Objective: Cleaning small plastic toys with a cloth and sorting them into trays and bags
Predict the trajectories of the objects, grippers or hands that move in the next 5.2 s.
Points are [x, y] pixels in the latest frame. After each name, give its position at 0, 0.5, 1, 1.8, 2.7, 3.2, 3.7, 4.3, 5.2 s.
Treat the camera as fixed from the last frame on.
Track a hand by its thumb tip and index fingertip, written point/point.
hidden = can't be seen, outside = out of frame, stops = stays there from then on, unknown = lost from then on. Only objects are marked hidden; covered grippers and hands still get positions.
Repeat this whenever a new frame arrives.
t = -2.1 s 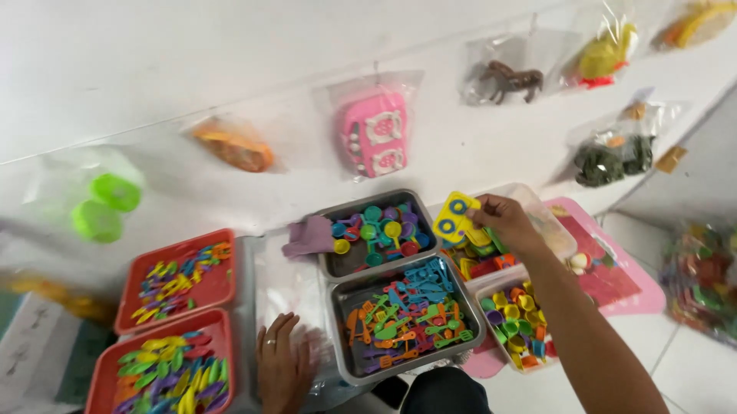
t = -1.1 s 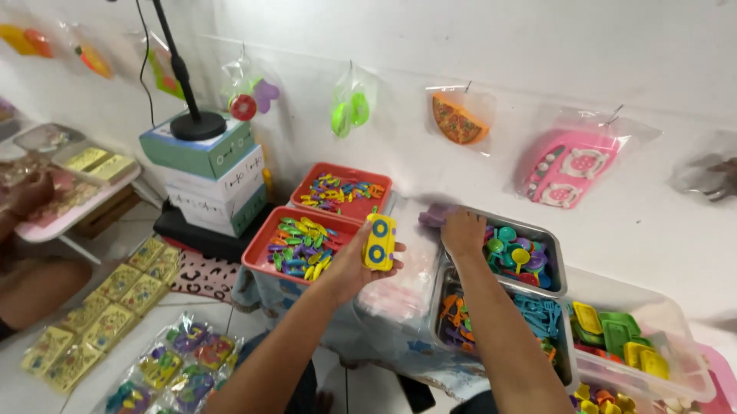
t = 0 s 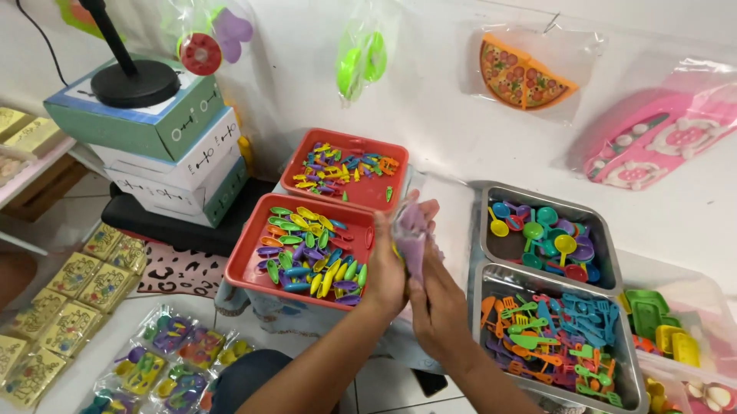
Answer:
yellow toy stove: [396, 247] [407, 281] [409, 289] [405, 241] [420, 287] [401, 254] [396, 246] [414, 268] [434, 250]
purple cloth: [411, 239] [414, 245] [414, 252] [418, 263] [440, 261] [419, 272] [403, 289] [500, 257] [467, 247]
left hand: [374, 213]/[416, 190] [378, 220]/[423, 200] [379, 229]/[438, 212] [385, 229]/[429, 205] [410, 242]/[456, 222] [373, 214]/[424, 199] [361, 212]/[416, 200] [416, 232]/[441, 206] [422, 219]/[425, 191]
right hand: [415, 283]/[414, 243] [418, 275]/[418, 239] [420, 283]/[415, 254] [412, 297]/[417, 289] [438, 293]/[434, 269] [419, 304]/[417, 283] [407, 322]/[407, 308] [514, 275]/[511, 252] [453, 278]/[458, 261]

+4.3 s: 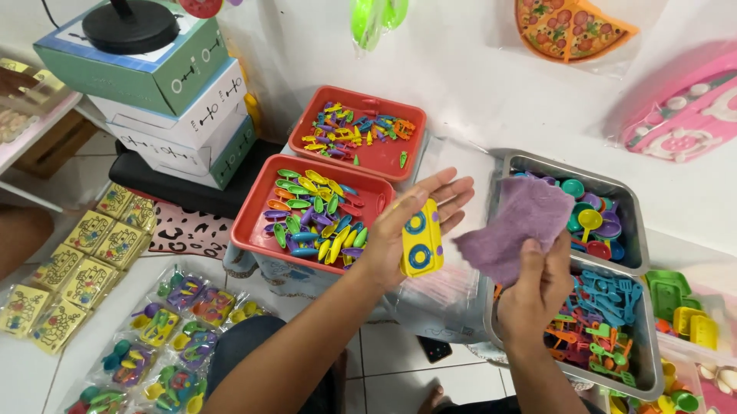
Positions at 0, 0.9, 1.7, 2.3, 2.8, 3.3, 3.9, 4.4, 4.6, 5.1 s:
yellow toy stove: [420, 239] [443, 220] [440, 221] [439, 211] [458, 216] [469, 221] [436, 234] [429, 215] [433, 210] [430, 221]
purple cloth: [517, 229] [479, 217] [523, 215] [437, 246] [441, 240] [452, 248] [457, 244] [434, 256] [438, 250] [425, 267]
left hand: [424, 200]/[452, 171] [432, 186]/[436, 155] [415, 184]/[450, 181] [410, 194]/[455, 192] [420, 200]/[472, 199] [440, 211]/[483, 216] [431, 205]/[465, 211] [407, 200]/[445, 198] [408, 199]/[452, 195] [404, 198]/[447, 192]
right hand: [530, 248]/[529, 223] [462, 250]/[468, 233] [540, 223]/[542, 209] [447, 256]/[439, 240] [449, 254]/[443, 232] [458, 258]/[457, 229] [464, 269]/[456, 227] [446, 282]/[435, 242] [453, 272]/[443, 228] [430, 285]/[420, 248]

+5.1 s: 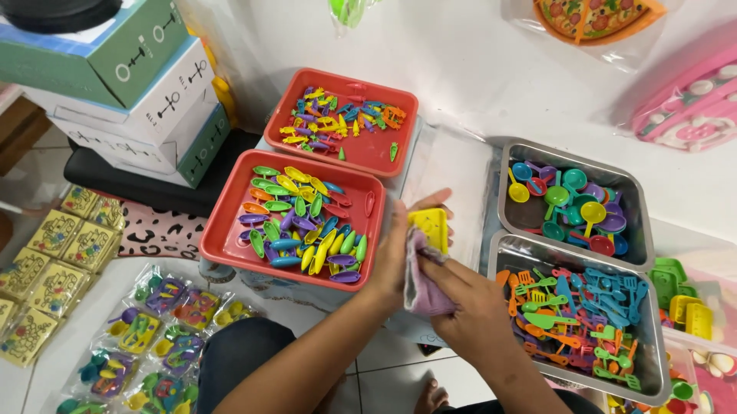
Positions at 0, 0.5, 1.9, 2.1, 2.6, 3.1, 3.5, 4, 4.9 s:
yellow toy stove: [428, 229] [421, 237] [423, 241] [429, 229] [462, 242] [444, 231] [422, 258] [438, 247] hidden
purple cloth: [424, 279] [455, 275] [464, 266] [422, 283] [446, 276] [452, 274] [452, 266] [533, 245] [496, 256]
left hand: [398, 205]/[446, 194] [389, 195]/[440, 186] [396, 204]/[450, 189] [401, 209]/[449, 198] [431, 228]/[475, 230] [433, 225]/[470, 219] [424, 219]/[466, 209] [444, 224]/[468, 214] [481, 236]/[482, 225]
right hand: [429, 299]/[418, 259] [437, 277]/[454, 293] [466, 269]/[468, 250] [426, 295]/[418, 268] [444, 285]/[451, 254] [453, 300]/[440, 251] [465, 280]/[456, 242] [541, 231]/[550, 226] [515, 260]/[537, 206]

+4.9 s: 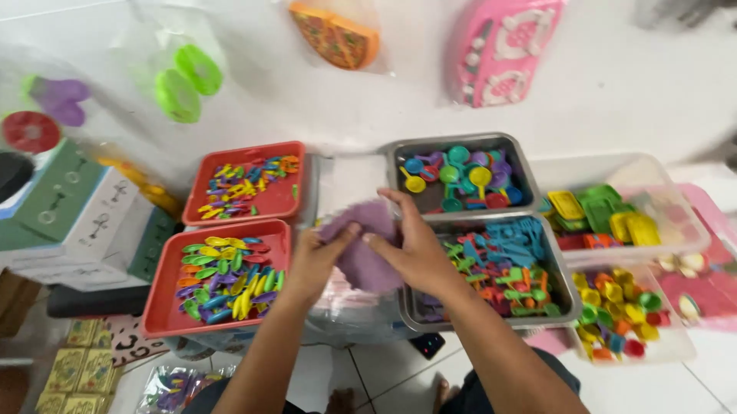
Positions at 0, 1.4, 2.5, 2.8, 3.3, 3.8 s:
purple cloth: [366, 244] [304, 229] [290, 261] [293, 280] [307, 260] [312, 254]
green toy cup: hidden [604, 259] [343, 242] [337, 261] [344, 247] [357, 237]
left hand: [356, 232]/[357, 222] [274, 228]/[291, 210] [287, 270]/[311, 261] [293, 284]/[291, 239] [294, 254]/[268, 218] [288, 276]/[306, 230]
right hand: [364, 242]/[376, 193] [604, 273]/[609, 280] [341, 266]/[339, 230] [334, 282]/[332, 245] [344, 268]/[339, 231] [351, 253]/[354, 220]

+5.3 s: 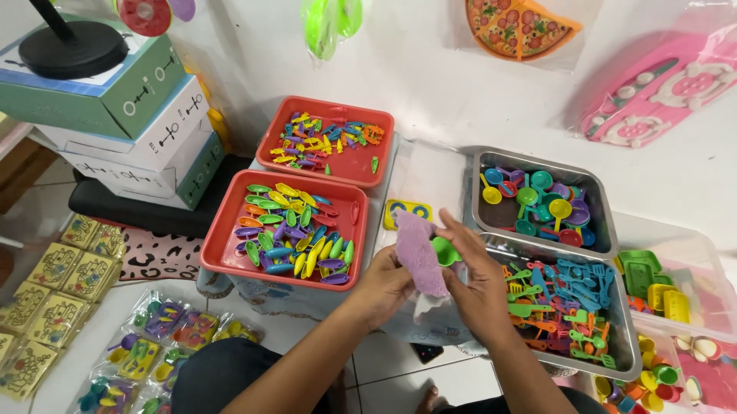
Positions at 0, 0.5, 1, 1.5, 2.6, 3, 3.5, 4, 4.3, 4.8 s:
purple cloth: [419, 255] [397, 262] [396, 243] [401, 252] [386, 238] [439, 280] [659, 258] [703, 280] [711, 283] [520, 259]
green toy cup: [444, 251] [421, 279] [417, 262] [417, 269] [412, 227] [411, 215] stops
teal toy pan: [526, 228] [526, 228] [526, 228] [526, 228] [526, 228] [526, 228] [526, 228] [526, 228] [515, 237] [486, 262]
left hand: [431, 261]/[429, 253] [418, 277]/[417, 240] [399, 265]/[401, 258] [404, 268]/[407, 267] [360, 224]/[384, 227] [418, 270]/[432, 281] [427, 257]/[433, 244] [519, 225]/[533, 228] [540, 232]/[543, 231] [477, 269]/[482, 267]
right hand: [438, 263]/[434, 229] [409, 304]/[415, 263] [414, 282]/[409, 248] [410, 289]/[411, 256] [421, 241]/[413, 196] [439, 274]/[437, 264] [690, 260]/[693, 253] [732, 282]/outside outside [514, 265]/[503, 250]

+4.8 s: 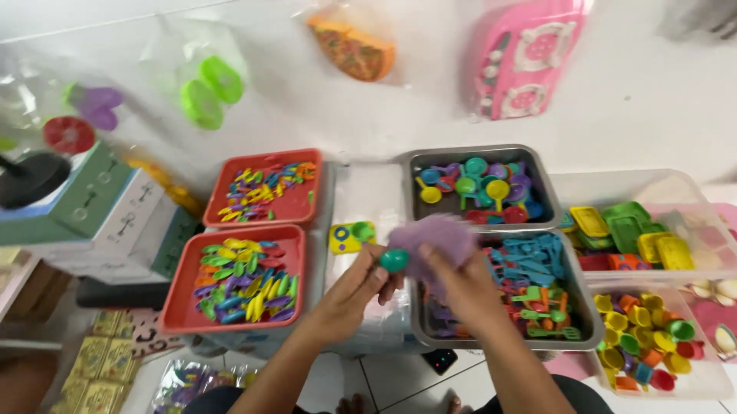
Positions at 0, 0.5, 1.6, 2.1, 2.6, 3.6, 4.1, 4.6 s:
purple cloth: [438, 246] [390, 270] [407, 261] [393, 261] [344, 291] [383, 285] [489, 207] [577, 202]
teal toy pan: [394, 260] [362, 286] [379, 287] [367, 282] [363, 285] [353, 292] [345, 217] hidden
left hand: [382, 270]/[394, 265] [334, 301]/[344, 300] [349, 305]/[356, 304] [341, 301]/[347, 304] [337, 308]/[336, 320] [331, 292]/[342, 302] [341, 230]/[340, 224] [396, 229]/[402, 219]
right hand: [430, 254]/[424, 241] [379, 298]/[384, 276] [401, 286]/[404, 260] [395, 279]/[394, 262] [360, 319]/[333, 283] [379, 273]/[374, 271] [516, 211]/[497, 197] [609, 202]/[597, 192]

